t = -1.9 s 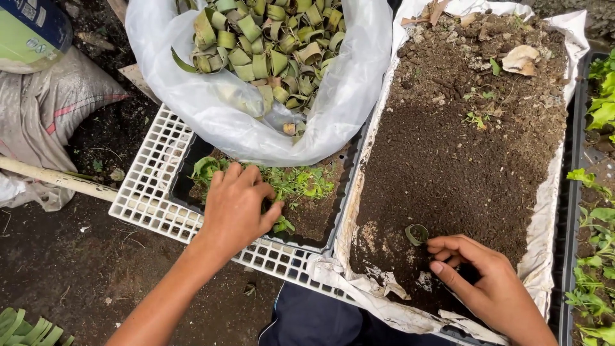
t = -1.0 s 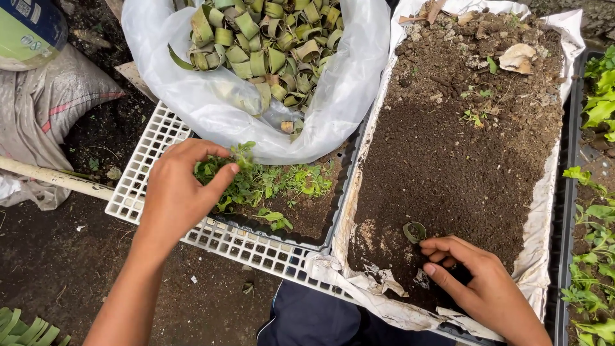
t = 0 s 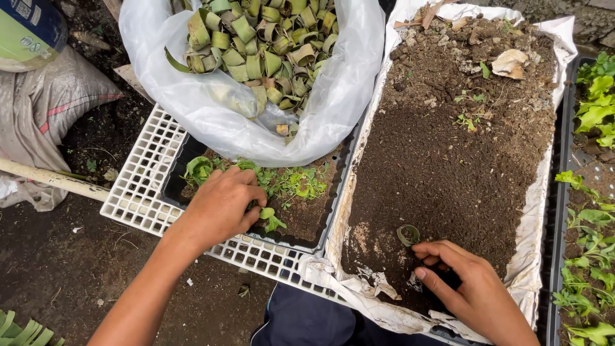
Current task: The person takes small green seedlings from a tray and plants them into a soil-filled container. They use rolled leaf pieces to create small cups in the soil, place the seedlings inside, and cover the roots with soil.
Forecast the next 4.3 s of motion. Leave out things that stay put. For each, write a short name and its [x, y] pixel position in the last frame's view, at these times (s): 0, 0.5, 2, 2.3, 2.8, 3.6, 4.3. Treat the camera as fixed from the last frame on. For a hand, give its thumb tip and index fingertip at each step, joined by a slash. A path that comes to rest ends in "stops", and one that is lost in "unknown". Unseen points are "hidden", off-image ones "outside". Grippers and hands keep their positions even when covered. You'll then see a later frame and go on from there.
green seedling with narrow leaves: hidden [264, 172] [402, 227] [388, 181] [398, 202] [413, 219] [407, 216]
handful of dark soil: hidden hidden hidden hidden hidden [459, 219] [452, 235]
left hand: [262, 217]/[262, 205] [261, 184]/[264, 181] [440, 242]/[439, 235] [413, 197]/[411, 195] [403, 212]/[399, 215] [406, 225]/[393, 234] [401, 220]/[385, 231]
right hand: [417, 273]/[411, 253] [418, 270]/[411, 250] [452, 245]/[446, 246] [450, 197]/[455, 173] [401, 169]/[409, 167] [505, 202]/[481, 196] [512, 228]/[480, 227]

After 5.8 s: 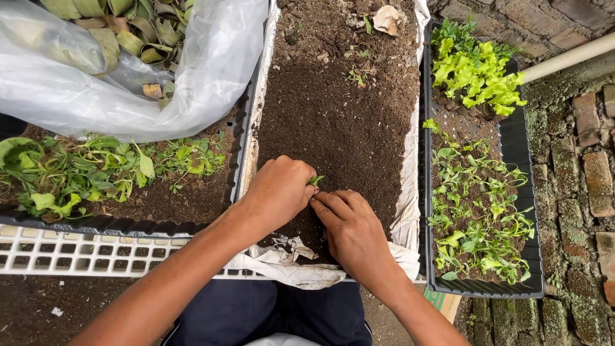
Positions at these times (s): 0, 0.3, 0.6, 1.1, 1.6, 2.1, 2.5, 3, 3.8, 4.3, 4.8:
left hand: [310, 184]/[297, 196] [311, 184]/[300, 197] [311, 185]/[299, 195] [312, 188]/[316, 182] [309, 192]/[315, 198] [310, 189]/[311, 199] [315, 185]/[314, 173] [318, 189]/[317, 177] [316, 189]/[318, 179] [317, 190]/[317, 180] [317, 192]/[318, 190]
right hand: [325, 216]/[312, 204] [328, 217]/[311, 205] [337, 214]/[328, 199] [333, 197]/[327, 178] [341, 230]/[336, 225] [340, 201]/[329, 181] [332, 222]/[311, 197] [341, 228]/[321, 193] [332, 223]/[314, 194] [337, 227]/[314, 198] [334, 225]/[320, 196]

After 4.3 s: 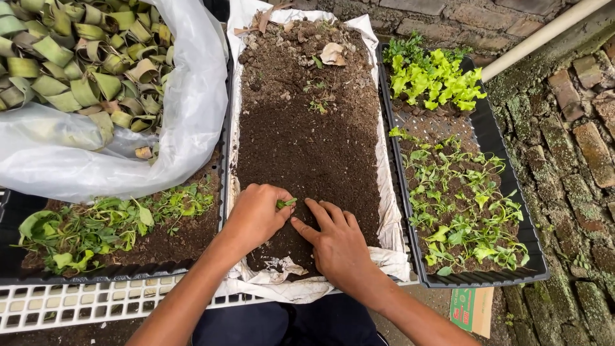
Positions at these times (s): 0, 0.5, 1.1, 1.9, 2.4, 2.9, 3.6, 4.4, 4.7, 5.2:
left hand: [294, 210]/[294, 201] [294, 212]/[296, 210] [284, 211]/[288, 197] [280, 196]/[275, 176] [284, 198]/[279, 177] [291, 194]/[298, 182] [140, 104]/[139, 89] [133, 103]/[122, 79] [136, 96]/[118, 76] [83, 58]/[88, 55]
right hand: [320, 240]/[295, 217] [317, 239]/[299, 214] [293, 232]/[299, 212] [471, 136]/[480, 130] [470, 146]/[475, 157] [371, 175]/[369, 176] [325, 211]/[316, 182] [324, 226]/[315, 207] [323, 225]/[315, 210] [321, 224]/[314, 212]

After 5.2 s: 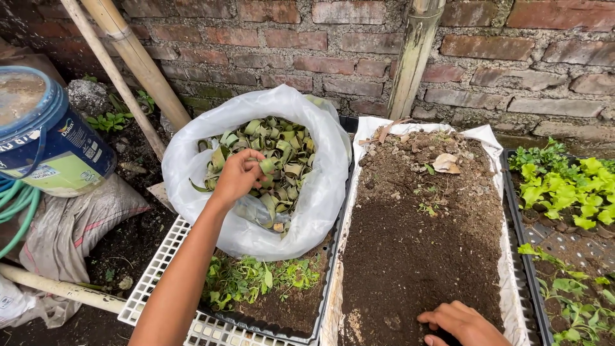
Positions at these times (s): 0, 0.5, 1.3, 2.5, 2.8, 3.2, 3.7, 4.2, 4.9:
rolled leaf cup: [266, 166] [315, 210] [334, 278] [489, 286] [498, 290] [507, 290] [512, 288] [508, 290] [507, 291]
left hand: [263, 165]/[266, 164] [316, 211]/[318, 206] [325, 268]/[326, 270] outside [467, 330]/[473, 303] outside [466, 321]/[468, 319] outside outside
right hand: [425, 338]/[417, 320] [390, 285]/[380, 254] [319, 299]/[313, 255] [475, 301]/[473, 272] [483, 300]/[481, 272] [495, 302]/[490, 275] [498, 300]/[494, 270] [493, 303]/[490, 274] [493, 301]/[489, 274]

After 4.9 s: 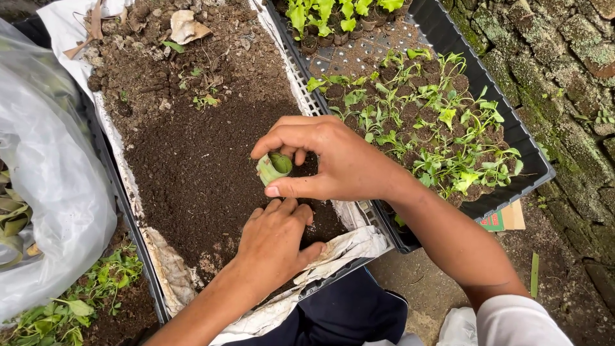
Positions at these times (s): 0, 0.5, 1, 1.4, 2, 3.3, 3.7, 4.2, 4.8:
rolled leaf cup: [275, 167] [279, 164] [278, 159] [276, 160] [276, 162] [245, 232] [245, 232] [248, 230] [250, 230]
pale green seedling: hidden hidden hidden hidden hidden hidden hidden [19, 328] [115, 286]
left hand: [323, 247]/[307, 221] [305, 191]/[306, 177] [194, 137]/[191, 146] [202, 133]/[188, 156] [319, 253]/[313, 256] [106, 308]/[111, 291] outside outside outside
right hand: [266, 188]/[252, 160] [271, 187]/[257, 156] [267, 184]/[257, 152] [267, 184]/[259, 151] [267, 186]/[259, 154] [260, 234]/[245, 221] [259, 240]/[253, 226] [263, 235]/[254, 223] [265, 231]/[260, 223]

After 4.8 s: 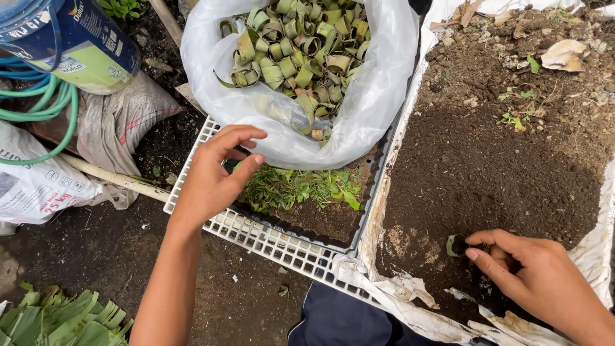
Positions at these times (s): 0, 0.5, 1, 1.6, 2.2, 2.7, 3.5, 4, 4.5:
thin-stemmed seedling: hidden [284, 175] [336, 215] [336, 215] [336, 215] hidden hidden hidden hidden
broad-leaved seedling: hidden hidden hidden [223, 143] [322, 183] [338, 207] stops
bushy seedling sprig: hidden hidden hidden hidden hidden hidden hidden [234, 170] [271, 152]
left hand: [261, 156]/[267, 137] [276, 173]/[281, 173] [236, 170]/[237, 158] [213, 135]/[217, 134] [291, 164]/[296, 130] [254, 207]/[245, 212] [256, 173]/[258, 159] [216, 168]/[221, 162] [252, 146]/[253, 133]

